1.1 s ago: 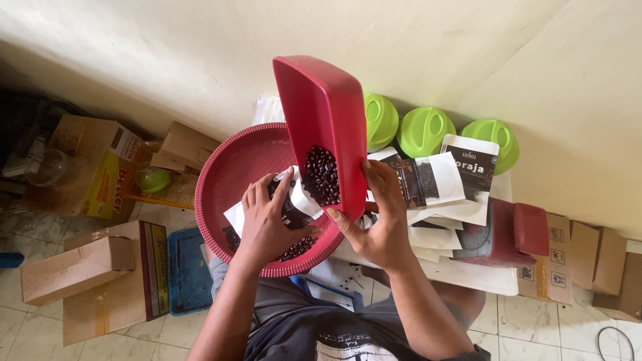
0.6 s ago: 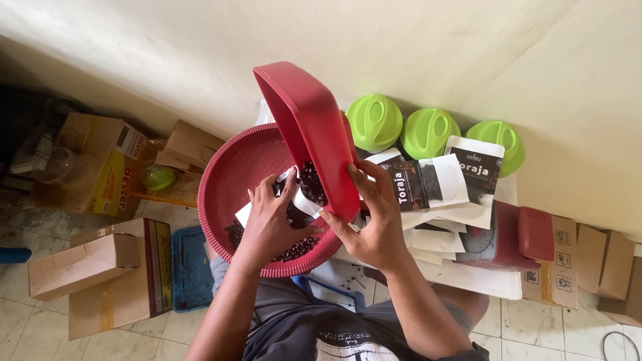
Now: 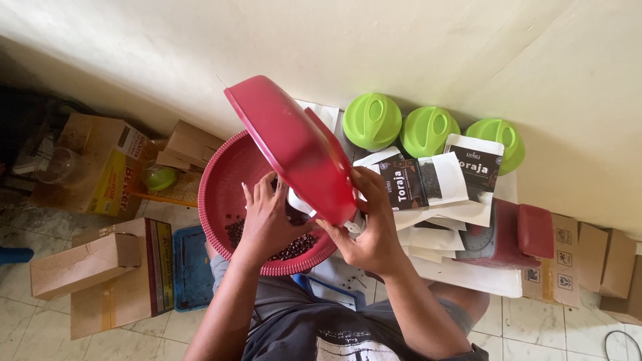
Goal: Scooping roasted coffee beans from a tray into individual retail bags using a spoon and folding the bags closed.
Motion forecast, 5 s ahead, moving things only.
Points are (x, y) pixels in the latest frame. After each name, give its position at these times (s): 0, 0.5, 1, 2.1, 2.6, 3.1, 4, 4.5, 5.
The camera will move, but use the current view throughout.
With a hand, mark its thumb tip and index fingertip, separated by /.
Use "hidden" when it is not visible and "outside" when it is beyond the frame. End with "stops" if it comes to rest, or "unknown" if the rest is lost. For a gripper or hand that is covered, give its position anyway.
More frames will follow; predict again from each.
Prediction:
red rectangular plastic tub: (293, 148) (357, 139) (489, 209) (566, 234) stops
black and white Toraja coffee pouch: (296, 208) (297, 198) (318, 198) (319, 199) (319, 208) (347, 225) (363, 226) (370, 235) (370, 235)
left hand: (316, 232)/(287, 163) (320, 226)/(275, 158) (347, 233)/(291, 158) (348, 227)/(322, 168) (347, 239)/(291, 170) (364, 255)/(313, 190) (369, 238)/(362, 231) (372, 239)/(366, 237) (374, 241)/(368, 235)
right hand: (321, 222)/(352, 171) (347, 227)/(400, 178) (498, 270)/(523, 243) (631, 291)/(600, 273) outside (356, 253)/(361, 247) (369, 232)/(371, 238) (370, 240)/(370, 236) (374, 234)/(371, 236)

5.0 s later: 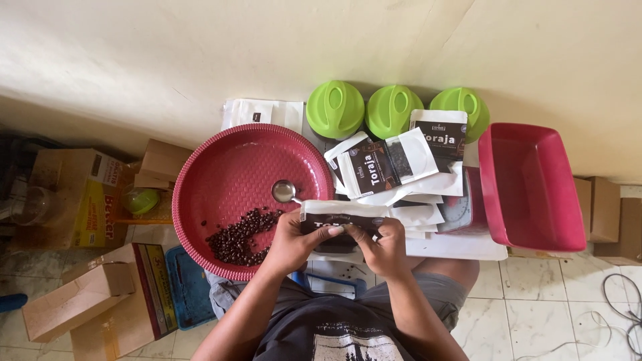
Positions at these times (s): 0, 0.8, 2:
black and white Toraja coffee pouch: (341, 223) (339, 241) (336, 242)
left hand: (345, 228)/(339, 223) (338, 234)/(333, 234) (326, 229)/(319, 231)
right hand: (345, 221)/(343, 223) (341, 226)/(340, 232) (359, 230)/(359, 233)

